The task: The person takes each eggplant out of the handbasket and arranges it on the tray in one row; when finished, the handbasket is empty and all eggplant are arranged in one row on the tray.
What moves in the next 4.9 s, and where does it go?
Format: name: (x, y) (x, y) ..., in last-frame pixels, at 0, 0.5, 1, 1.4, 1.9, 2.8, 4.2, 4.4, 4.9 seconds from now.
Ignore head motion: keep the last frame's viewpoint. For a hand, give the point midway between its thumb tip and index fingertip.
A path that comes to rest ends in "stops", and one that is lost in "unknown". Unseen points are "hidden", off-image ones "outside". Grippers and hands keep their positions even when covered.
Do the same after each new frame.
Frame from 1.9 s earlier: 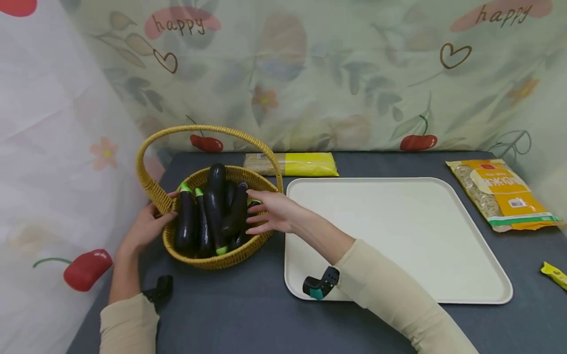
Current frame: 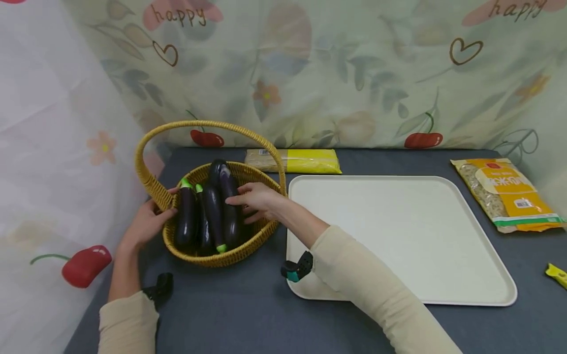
dark eggplant with pale purple stem: (230, 207) (238, 209) (280, 242) (318, 245) (312, 218) (298, 221) (298, 232) stops
right hand: (233, 195) (241, 197) (276, 225) (311, 229) (309, 207) (300, 205) (258, 199) (245, 194) (241, 188)

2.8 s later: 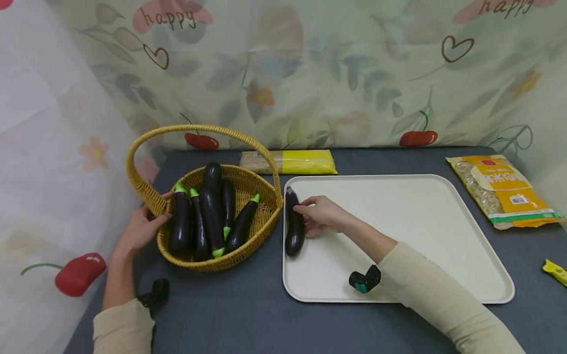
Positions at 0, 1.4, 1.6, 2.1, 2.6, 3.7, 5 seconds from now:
dark eggplant with green stem: (243, 223) (243, 223) (243, 223) (243, 223) (237, 220) (232, 214) (225, 208)
right hand: (296, 206) (252, 201) (239, 196) (235, 191) (240, 185) (231, 200) (226, 178)

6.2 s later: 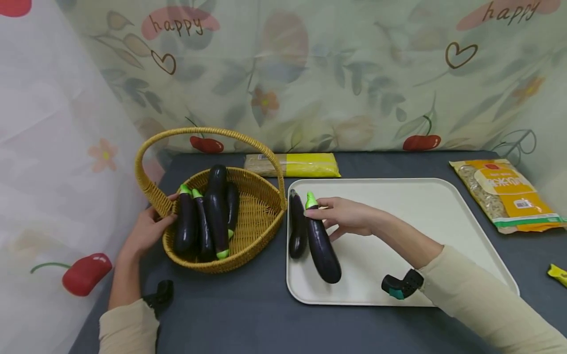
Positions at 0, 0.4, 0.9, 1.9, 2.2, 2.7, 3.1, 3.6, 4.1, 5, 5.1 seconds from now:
dark eggplant with green stem: (322, 240) (332, 226) (325, 221) (318, 225) (318, 227) (316, 235) stops
right hand: (305, 212) (320, 204) (318, 201) (314, 209) (314, 210) (318, 205) (317, 190) (292, 195) (290, 196) (292, 190) (292, 192)

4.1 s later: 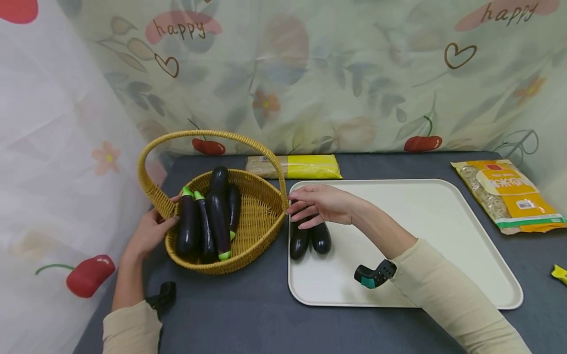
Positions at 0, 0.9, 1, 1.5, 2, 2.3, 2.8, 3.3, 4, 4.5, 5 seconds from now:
right hand: (291, 197) (293, 191) (293, 193) (291, 197) (291, 198) (290, 196) (288, 202) (261, 209) (235, 207) (224, 213) (222, 207)

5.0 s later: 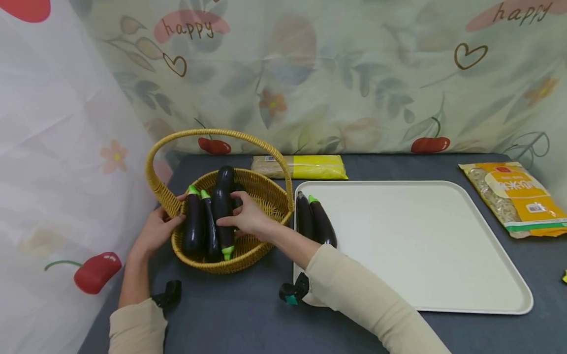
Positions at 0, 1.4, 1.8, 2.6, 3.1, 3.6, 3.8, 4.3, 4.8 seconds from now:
dark eggplant with green stem: (224, 223) (259, 232) (289, 244) (346, 231) (344, 226) (336, 226) (337, 227) (337, 226) (334, 222)
right hand: (228, 206) (261, 208) (289, 218) (346, 215) (343, 209) (336, 208) (335, 209) (338, 206) (338, 191)

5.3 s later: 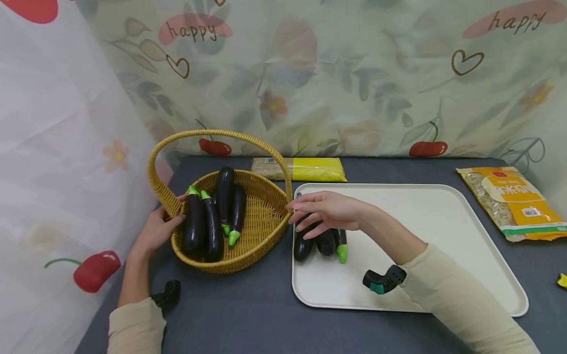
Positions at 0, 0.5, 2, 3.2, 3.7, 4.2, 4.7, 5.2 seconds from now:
plump dark eggplant with green stem: (194, 222) (194, 222) (194, 222) (192, 218) (197, 216) (218, 208) (240, 216) (279, 238)
right hand: (293, 206) (245, 211) (203, 215) (192, 220) (203, 214) (224, 209) (249, 220) (289, 240)

